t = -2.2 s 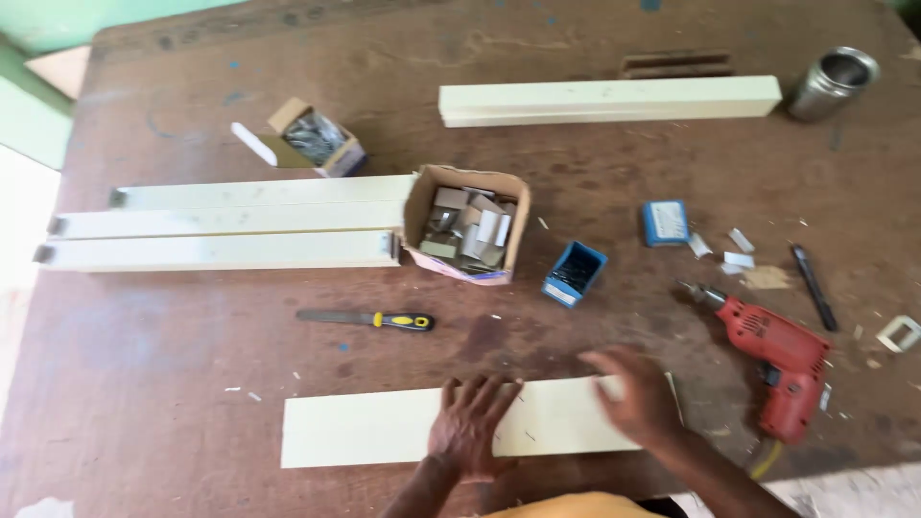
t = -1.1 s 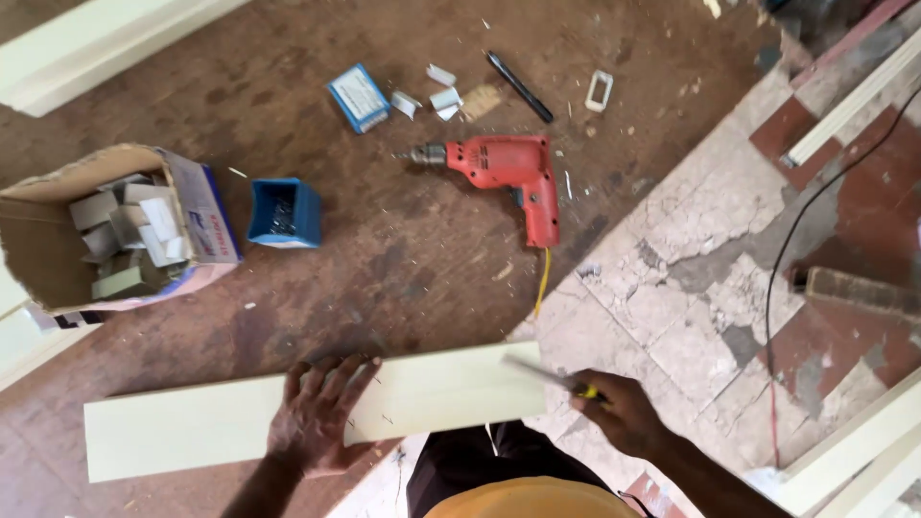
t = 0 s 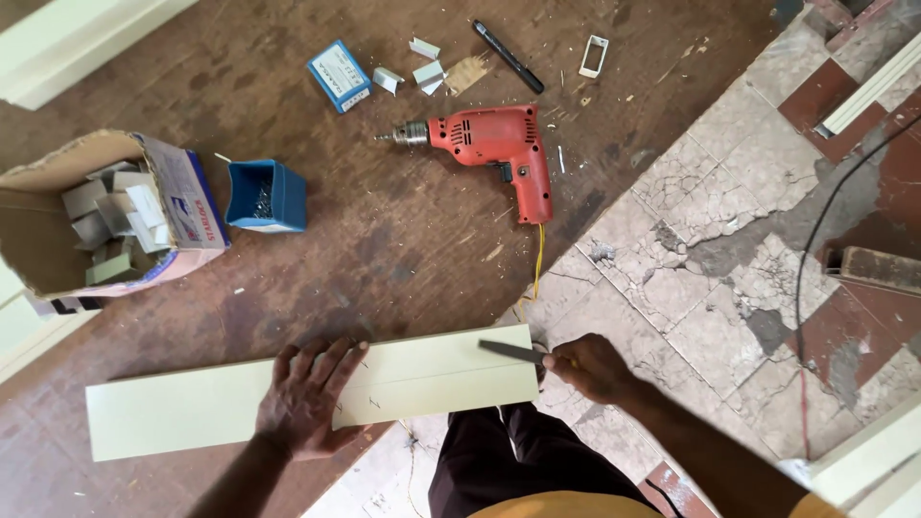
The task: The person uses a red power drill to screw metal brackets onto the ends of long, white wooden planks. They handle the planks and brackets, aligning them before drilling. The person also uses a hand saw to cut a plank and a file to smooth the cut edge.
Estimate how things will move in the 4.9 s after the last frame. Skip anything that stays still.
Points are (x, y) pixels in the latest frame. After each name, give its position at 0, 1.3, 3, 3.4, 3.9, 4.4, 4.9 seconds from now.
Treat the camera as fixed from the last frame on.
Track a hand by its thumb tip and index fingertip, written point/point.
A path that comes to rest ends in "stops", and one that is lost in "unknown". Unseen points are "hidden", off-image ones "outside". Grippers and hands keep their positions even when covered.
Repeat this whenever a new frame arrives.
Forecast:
file with black and yellow handle: (538, 357) (565, 397) (584, 54) stops
long white plank: (317, 376) (324, 372) hidden hidden hidden hidden (327, 349)
long white plank: (321, 411) (333, 406) hidden hidden hidden hidden (367, 372)
right hand: (552, 355)/(565, 370) (578, 425)/(571, 388) (698, 226)/(769, 165) (721, 221)/(775, 161) (547, 181)/(534, 93) (396, 318)/(322, 302) (434, 292)/(420, 271)

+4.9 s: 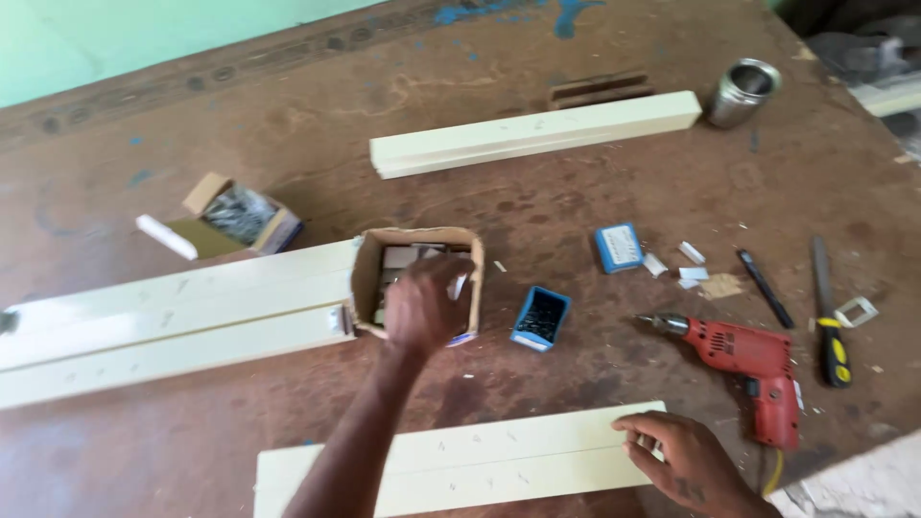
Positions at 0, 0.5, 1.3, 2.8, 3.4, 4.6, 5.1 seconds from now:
long white plank: (463, 446) (463, 446) (463, 446) hidden (452, 429) (436, 428) (404, 432)
long white plank: (466, 485) (466, 485) hidden (546, 442) (453, 487) (445, 486) (445, 486)
small metal angle bracket: (694, 273) (694, 273) (711, 292) (603, 365) (603, 365) hidden (604, 380)
left hand: (463, 278)/(471, 266) (549, 327)/(544, 315) (563, 308)/(556, 304) unknown
right hand: (628, 448)/(617, 421) (691, 379)/(688, 361) (694, 307)/(695, 294) (655, 405)/(649, 389) (642, 450)/(633, 430) (589, 343)/(590, 344) (605, 378)/(613, 392)

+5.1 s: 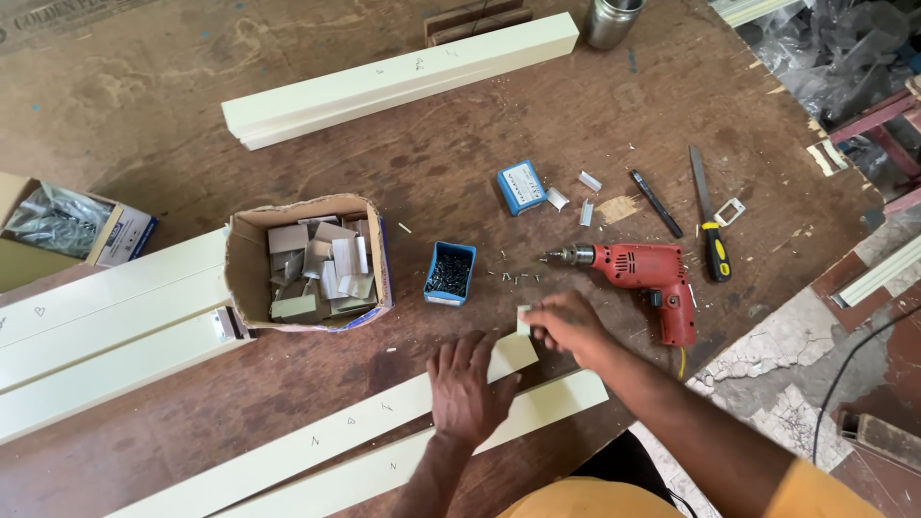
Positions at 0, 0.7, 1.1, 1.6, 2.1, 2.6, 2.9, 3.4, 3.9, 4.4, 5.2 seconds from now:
red power drill: (640, 269) (640, 269) (640, 269) (640, 269) (643, 270) (730, 306) (667, 411) (659, 445) (692, 415) (692, 417) (706, 425)
long white plank: (331, 436) (340, 444) (348, 434) (323, 441) (323, 441) (323, 441) (323, 441) (323, 441) (326, 446) (352, 431) (368, 430)
small metal angle bracket: (524, 319) (524, 345) (521, 355) (515, 349) (515, 349) (515, 349) (515, 349) (516, 353) (517, 356) stops
small dark screw: hidden hidden hidden hidden hidden hidden hidden (495, 362) (538, 313) (548, 318) (567, 323)
left hand: (511, 382)/(489, 332) (527, 379)/(505, 331) (525, 370)/(512, 338) (501, 346)/(492, 335) (454, 377)/(456, 357) (472, 379)/(477, 368) (484, 369)/(494, 359) (485, 363)/(500, 369) (522, 368)/(499, 333) (532, 371)/(515, 344) (528, 369)/(509, 347)
right hand: (523, 318)/(534, 328) (530, 350)/(539, 346) (552, 309)/(553, 297) (522, 313)/(528, 310) (659, 317)/(691, 273) (707, 373)/(727, 325) (706, 445)/(672, 384) (676, 491)/(665, 405) (702, 469)/(710, 387) (696, 472)/(698, 396) (704, 482)/(704, 416)

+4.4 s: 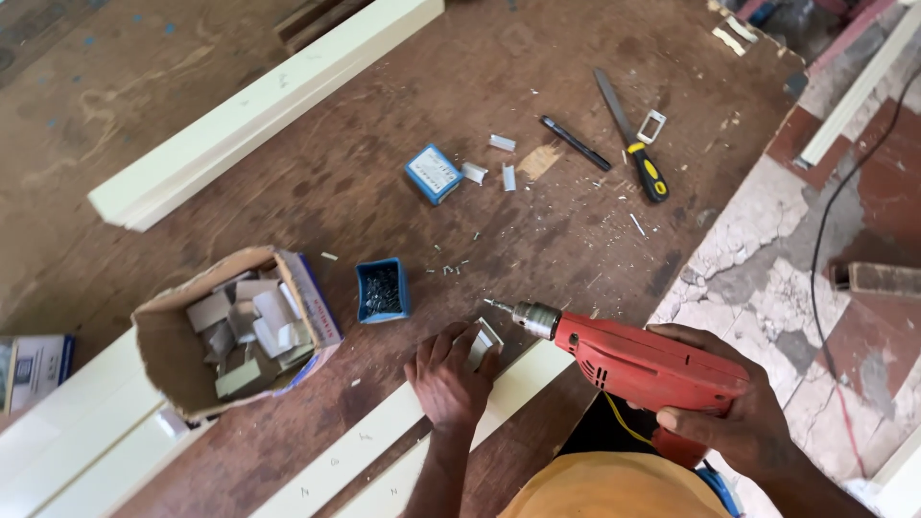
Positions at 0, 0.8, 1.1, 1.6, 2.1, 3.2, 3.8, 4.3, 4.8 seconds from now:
red power drill: (648, 368) (667, 369) (666, 370) (660, 368) (658, 366) (555, 359) (549, 352) (565, 340) (565, 245)
long white plank: (334, 466) (351, 459) (352, 457) (352, 460) (359, 451) (315, 477) (307, 468) (303, 474) (311, 473)
small metal angle bracket: (484, 342) (486, 342) (487, 342) (485, 343) (491, 340) (489, 327) (485, 320) (487, 327) (492, 328)
small dark screw: (489, 301) (514, 297) (515, 297) (510, 297) (507, 301) hidden hidden hidden hidden
right hand: (667, 419)/(658, 337) (680, 423)/(673, 350) (681, 422)/(673, 349) (678, 419)/(668, 345) (676, 420)/(669, 345) (600, 394)/(559, 320) (607, 369)/(552, 305) (613, 369)/(567, 299) (573, 265)/(568, 215)

